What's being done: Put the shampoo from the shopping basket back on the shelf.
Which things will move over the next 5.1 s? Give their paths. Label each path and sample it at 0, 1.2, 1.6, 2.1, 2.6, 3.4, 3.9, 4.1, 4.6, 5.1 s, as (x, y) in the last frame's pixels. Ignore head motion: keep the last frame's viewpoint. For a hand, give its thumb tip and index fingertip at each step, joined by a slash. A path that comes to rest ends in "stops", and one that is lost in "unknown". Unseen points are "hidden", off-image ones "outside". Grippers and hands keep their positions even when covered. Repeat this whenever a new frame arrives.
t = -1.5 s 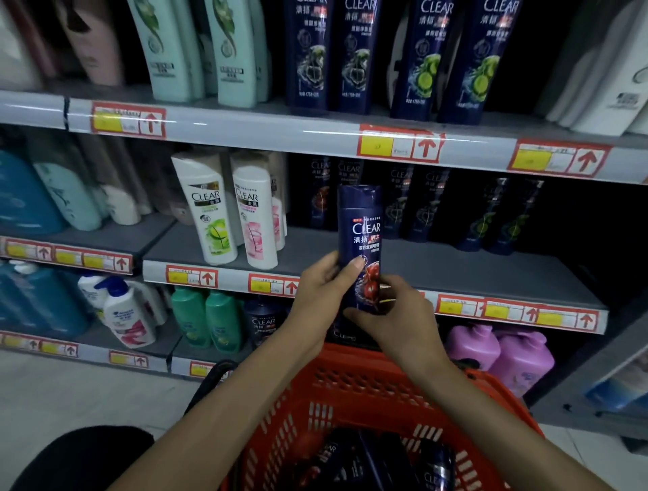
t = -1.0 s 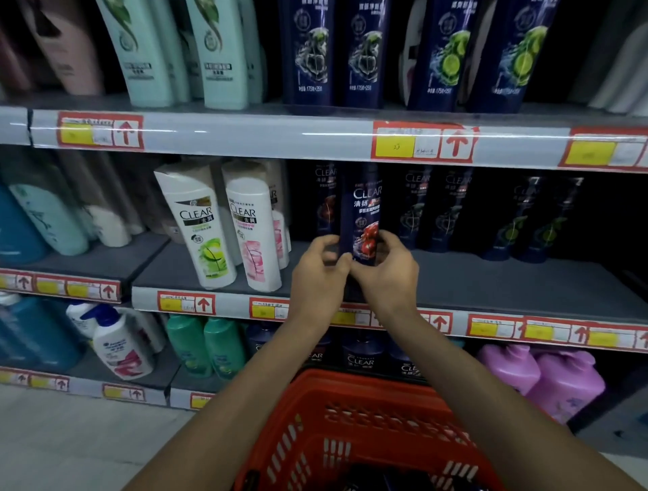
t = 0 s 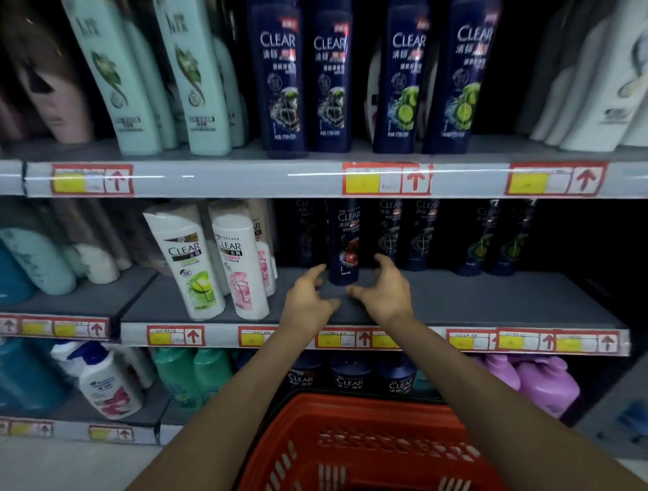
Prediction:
navy CLEAR shampoo bottle with red fruit label: hidden outside outside outside outside outside (422, 479) (422, 475) (359, 371) (323, 271)
left hand: (336, 304)/(321, 267) outside/(366, 486) outside outside outside outside/(397, 470) (398, 447)/(395, 448) (404, 456)/(400, 449) (371, 404)/(351, 361) (327, 298)/(302, 269)
right hand: (347, 287)/(376, 254) outside outside outside outside outside outside/(408, 472) outside/(409, 468) (353, 429)/(378, 379) (322, 342)/(328, 297)

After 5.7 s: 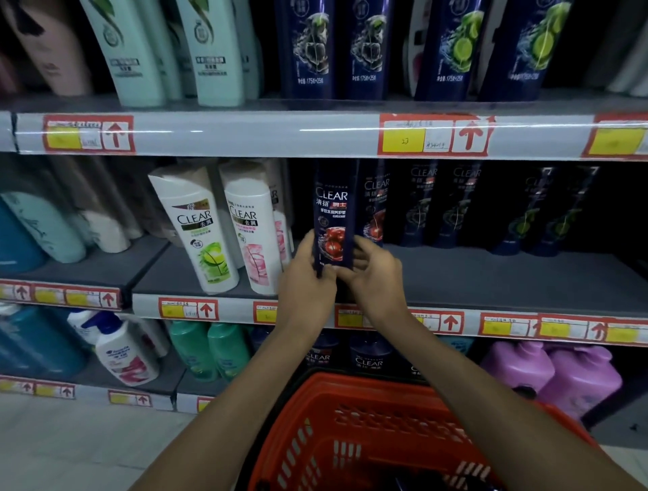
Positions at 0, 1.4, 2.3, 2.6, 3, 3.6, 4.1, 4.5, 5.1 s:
left hand: (327, 266)/(330, 226) (334, 299)/(328, 252) (413, 471)/(395, 385) outside/(387, 468) outside/(419, 487) outside outside outside outside
right hand: (328, 269)/(339, 238) (365, 296)/(372, 256) outside/(460, 395) outside outside outside outside stops

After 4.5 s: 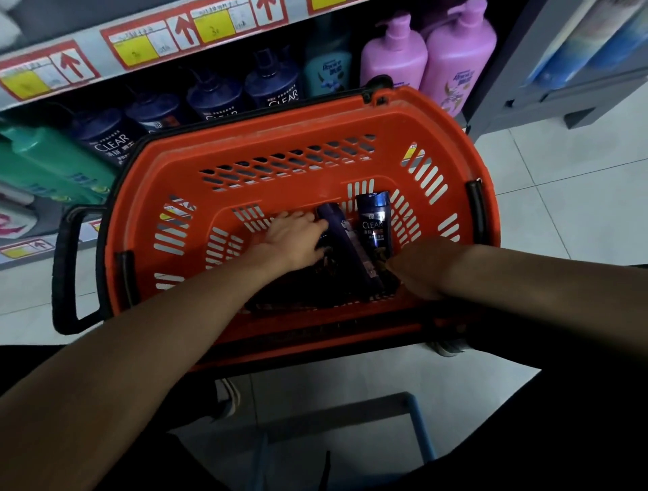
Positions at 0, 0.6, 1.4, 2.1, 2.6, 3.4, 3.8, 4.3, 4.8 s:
navy CLEAR shampoo bottle with red fruit label: (350, 248) (359, 241) (354, 241) (355, 241) (292, 227) (216, 151) (202, 120) outside outside
left hand: (327, 248)/(322, 228) (342, 219)/(338, 227) (339, 225)/(329, 228) (370, 226)/(334, 219) (321, 203)/(302, 187) (202, 90)/(224, 121) (211, 107)/(217, 113) (83, 13)/outside outside
right hand: (405, 279)/(398, 270) (405, 280)/(394, 272) (403, 278)/(396, 275) (404, 276)/(390, 267) (348, 263)/(345, 231) (255, 205)/(258, 171) (243, 176)/(244, 144) (77, 63)/outside outside

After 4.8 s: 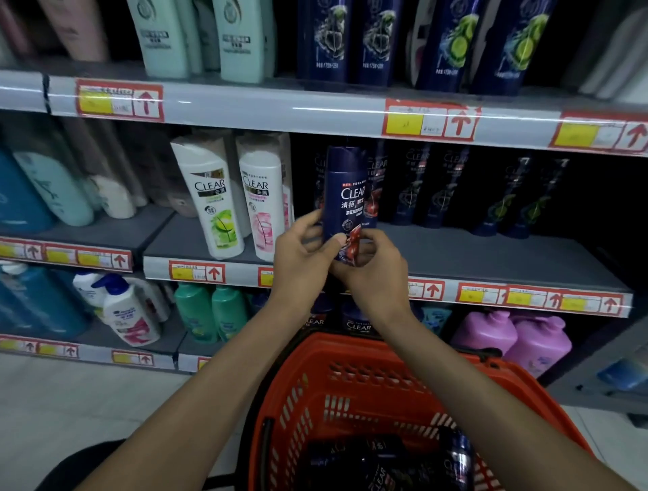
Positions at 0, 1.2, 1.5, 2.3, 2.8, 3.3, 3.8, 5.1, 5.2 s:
navy CLEAR shampoo bottle with red fruit label: (345, 213) (323, 209) stops
navy CLEAR shampoo bottle with charcoal label: hidden hidden hidden outside outside outside outside (435, 431) (439, 425)
navy CLEAR shampoo bottle with charcoal label: (383, 476) (383, 476) (383, 476) outside outside stops
left hand: (340, 241)/(328, 214) (324, 266)/(313, 237) (364, 311)/(344, 255) (367, 485)/(362, 441) (396, 416)/(388, 413) outside outside (428, 408)/(410, 403) (430, 402)/(414, 401)
right hand: (325, 259)/(350, 237) (344, 276)/(367, 222) (386, 336)/(413, 258) outside outside outside outside (417, 467)/(427, 408) (425, 449)/(430, 399)

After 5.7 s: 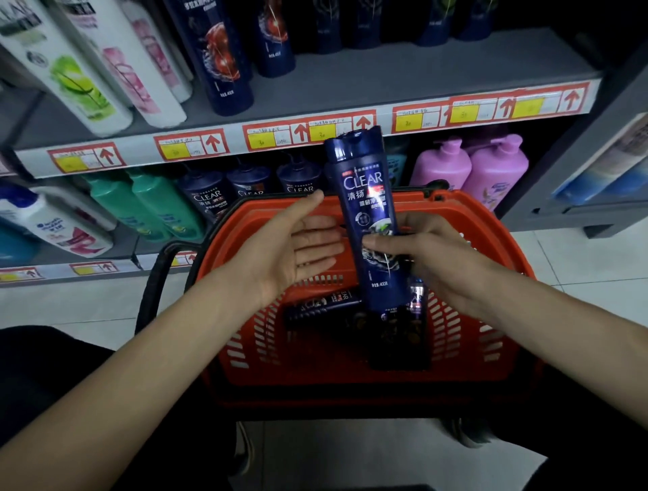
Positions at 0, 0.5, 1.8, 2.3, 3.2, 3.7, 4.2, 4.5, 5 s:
navy CLEAR shampoo bottle with charcoal label: (369, 220) (402, 179) outside outside (328, 28) stops
navy CLEAR shampoo bottle with charcoal label: (386, 334) (386, 334) (386, 334) (386, 334) (386, 334) (386, 334) (386, 334) (406, 309) (399, 307)
left hand: (324, 196)/(337, 225) (364, 205)/(367, 205) (341, 26)/(325, 1) (325, 31)/(296, 11) (337, 94)/(317, 45) (357, 260)/(346, 182) (377, 327)/(368, 283) (400, 318)/(368, 296) (389, 306)/(374, 294)
right hand: (365, 246)/(362, 232) (403, 189)/(371, 184) (329, 10)/(355, 2) (321, 19)/(344, 12) (348, 110)/(392, 18) (406, 280)/(402, 190) (457, 341)/(430, 316) (461, 345)/(439, 333) (470, 356)/(438, 331)

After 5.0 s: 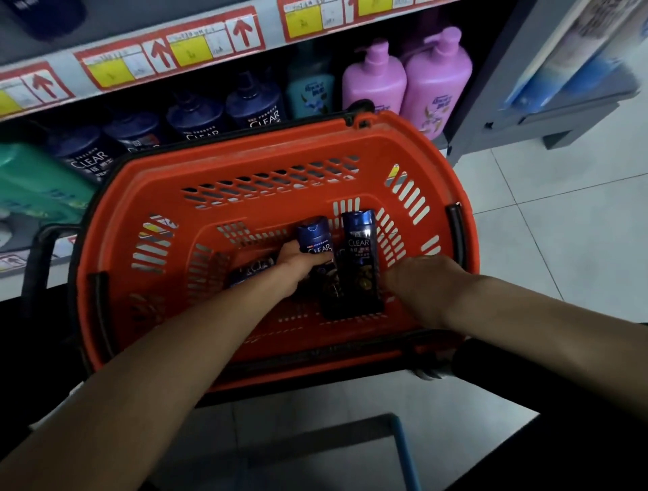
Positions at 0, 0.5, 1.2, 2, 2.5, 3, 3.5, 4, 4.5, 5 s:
navy CLEAR shampoo bottle with charcoal label: (322, 263) (99, 314) hidden hidden hidden hidden outside outside outside outside
left hand: (334, 257)/(320, 245) (268, 239)/(255, 205) (214, 177)/(209, 187) (190, 138)/(211, 145) (216, 96)/(202, 71) outside outside outside outside outside
right hand: (409, 300)/(378, 278) (371, 278)/(344, 271) (244, 282)/(239, 190) (264, 223)/(254, 196) (227, 177)/(210, 71) (248, 68)/outside outside outside outside outside

